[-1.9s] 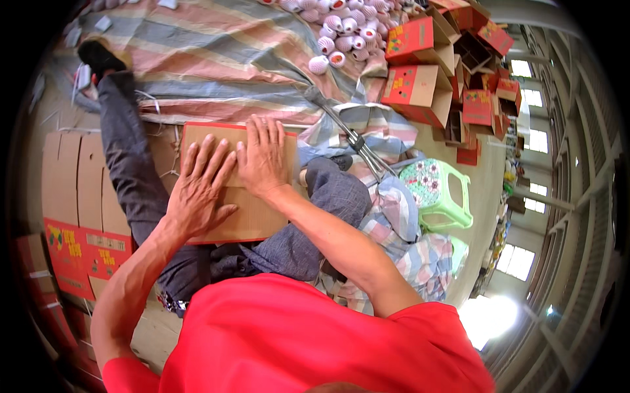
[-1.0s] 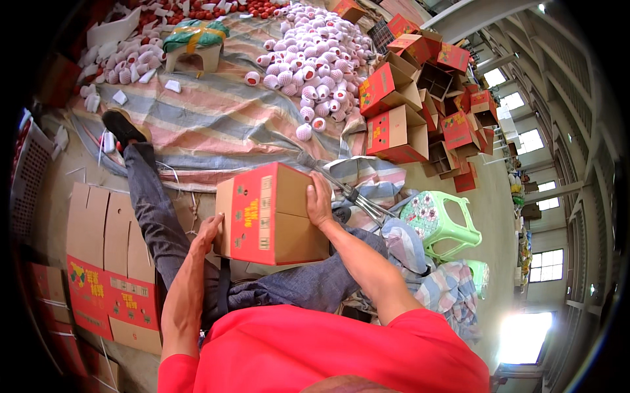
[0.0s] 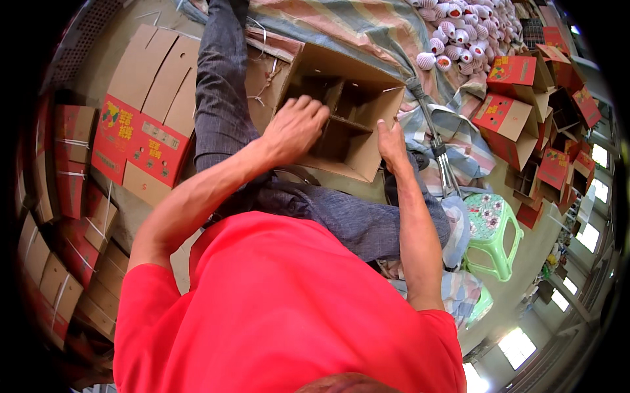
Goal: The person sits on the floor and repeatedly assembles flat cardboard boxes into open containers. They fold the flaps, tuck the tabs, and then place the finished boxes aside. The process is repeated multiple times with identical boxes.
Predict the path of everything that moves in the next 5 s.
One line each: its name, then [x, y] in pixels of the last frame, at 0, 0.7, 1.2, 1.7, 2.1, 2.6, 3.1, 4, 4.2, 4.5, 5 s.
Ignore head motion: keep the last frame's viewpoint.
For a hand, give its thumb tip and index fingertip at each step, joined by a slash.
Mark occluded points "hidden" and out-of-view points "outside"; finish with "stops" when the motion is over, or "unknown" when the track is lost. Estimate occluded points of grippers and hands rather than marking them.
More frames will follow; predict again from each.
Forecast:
red and brown cardboard box: [337, 113] [326, 117] [338, 113] [337, 119] [361, 7] [99, 137] hidden hidden hidden hidden hidden
left hand: [318, 131]/[322, 120] [307, 122]/[315, 107] [309, 128]/[318, 113] [318, 131]/[327, 114] [246, 149]/[247, 133] [259, 150]/[262, 135] [264, 148]/[267, 133] [173, 133]/[166, 141] [171, 158]/[155, 168] [182, 170]/[160, 169] [165, 185]/[158, 191]
right hand: [381, 120]/[386, 114] [371, 118]/[377, 111] [380, 118]/[398, 110] [382, 124]/[384, 129] [398, 53]/[396, 54] [168, 72]/[172, 69] unknown

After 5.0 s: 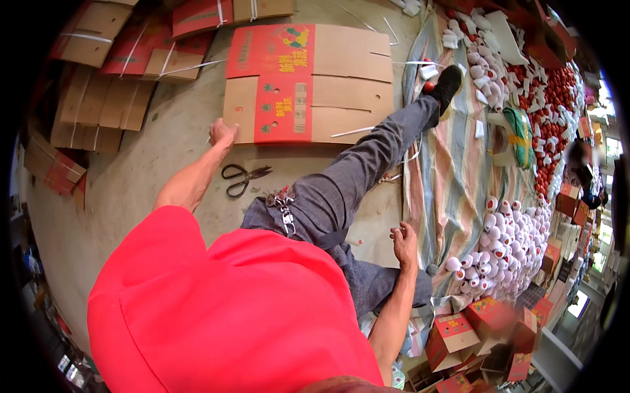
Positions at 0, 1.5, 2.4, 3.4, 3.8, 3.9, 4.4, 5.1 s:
red and brown cardboard box: [305, 84] [461, 68] [469, 296] [473, 302] [461, 294] [464, 296] [455, 297] [439, 280]
left hand: [238, 126]/[225, 120] [356, 61]/[370, 39] [446, 171]/[449, 175] [490, 289]/[486, 266] [467, 310]/[476, 287] [465, 314]/[474, 293] [459, 313]/[466, 301] [418, 287]/[431, 284]
right hand: [396, 230]/[400, 223] [457, 209]/[453, 199] [451, 370]/[455, 363] [478, 349]/[498, 335] [472, 336]/[480, 320] [476, 341]/[483, 321] [441, 279]/[445, 270] [404, 272]/[417, 262]

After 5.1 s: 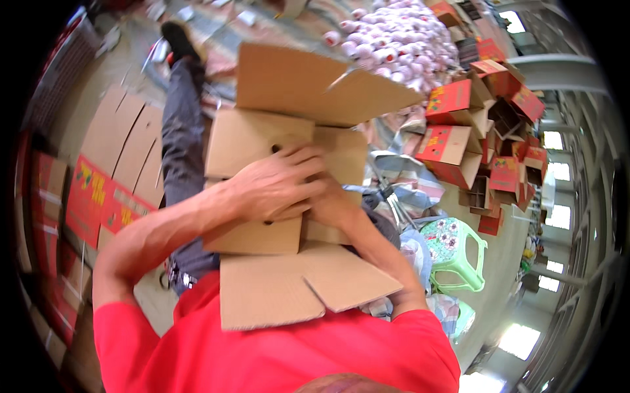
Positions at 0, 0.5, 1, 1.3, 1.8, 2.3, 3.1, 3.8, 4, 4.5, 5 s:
red and brown cardboard box: [290, 187] [294, 173] [286, 165] [280, 175] [282, 171] [275, 169] [276, 171] [275, 174] [277, 174] [286, 166] [275, 189]
left hand: [306, 202]/[312, 184] [290, 172]/[297, 162] [305, 166]/[303, 158] [334, 160]/[334, 154] [306, 146]/[309, 137] [268, 180]/[275, 149] [260, 193]/[273, 170] [184, 258]/[233, 229] [214, 274]/[233, 242] [212, 211]/[219, 205] [214, 221]/[215, 197]
right hand: [295, 197]/[290, 177] [353, 165]/[362, 153] [325, 173]/[330, 148] [282, 207]/[279, 186] [272, 205]/[280, 162] [280, 190]/[285, 165] [288, 187]/[293, 169] [288, 184]/[292, 168] [290, 185]/[295, 170] [293, 189]/[299, 170] [316, 220]/[314, 210]

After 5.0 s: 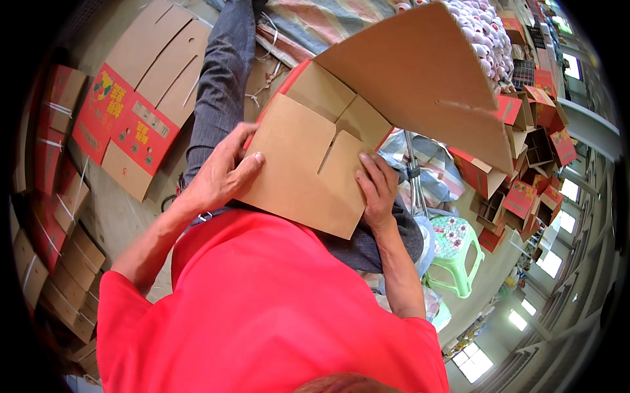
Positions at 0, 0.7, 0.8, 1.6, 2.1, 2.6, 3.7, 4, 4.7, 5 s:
red and brown cardboard box: [330, 138] [325, 149] [327, 148] [343, 150] [344, 146] [340, 141] [352, 125] [344, 152] [354, 147] [355, 126]
left hand: [256, 154]/[262, 127] [255, 164]/[273, 137] [265, 159]/[281, 135] [314, 128]/[307, 118] [323, 154]/[316, 136] [327, 129]/[312, 84] [362, 20]/[373, 31] [323, 124]/[332, 118] [352, 139]/[352, 130] [372, 93]/[373, 75]
right hand: [357, 181]/[359, 171] [344, 196]/[344, 190] [347, 195]/[347, 188] [359, 189]/[362, 179] [366, 184]/[366, 173] [371, 168]/[377, 157] [354, 154]/[366, 143] [346, 158]/[362, 146] [356, 168]/[363, 153] [359, 156]/[363, 144]

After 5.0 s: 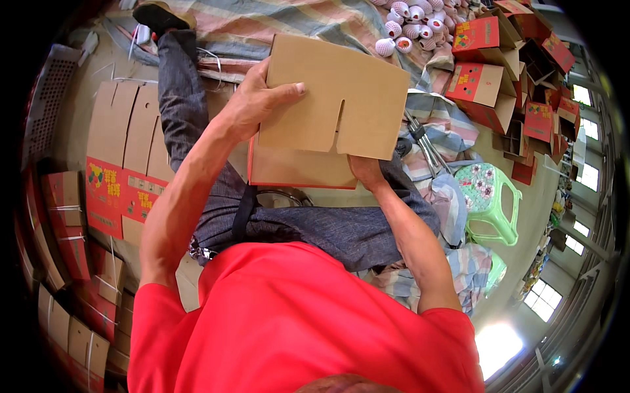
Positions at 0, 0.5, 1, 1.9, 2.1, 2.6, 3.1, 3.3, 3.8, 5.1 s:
red and brown cardboard box: [320, 120] [309, 119] [310, 119] [294, 135] [292, 137] [290, 142] [287, 154] [283, 159] [285, 155] [304, 128]
left hand: [305, 86]/[305, 64] [297, 76]/[295, 53] [291, 79]/[289, 56] [272, 111]/[272, 93] [266, 115]/[268, 98] [279, 90]/[293, 58] [279, 120]/[280, 104] [276, 126]/[278, 112] [274, 148]/[276, 122] [260, 120]/[248, 124]
right hand: [345, 143]/[345, 130] [343, 140]/[348, 127] [353, 135]/[354, 123] [364, 111]/[390, 75] [361, 108]/[365, 81] [345, 116]/[340, 90] [340, 130]/[339, 99] [337, 137]/[340, 103] [329, 156]/[334, 117] [342, 77]/[349, 70]

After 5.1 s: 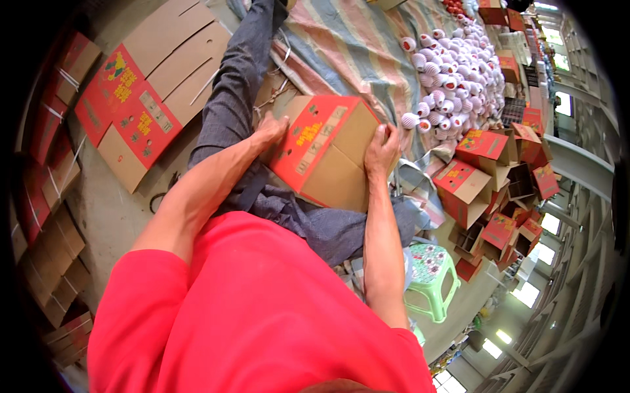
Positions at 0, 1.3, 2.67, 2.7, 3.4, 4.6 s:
red and brown cardboard box: [325, 149] [314, 146] [150, 53] [143, 62] [597, 114] hidden
left hand: [290, 121]/[274, 118] [299, 149]/[307, 134] [269, 173]/[274, 161] [269, 173]/[275, 161] [275, 173]/[280, 162] [134, 148]/[121, 161]
right hand: [382, 128]/[387, 125] [355, 162]/[356, 165] [237, 50]/[243, 54] [231, 57]/[235, 59] [516, 101]/[519, 101] [316, 137]/[318, 130]

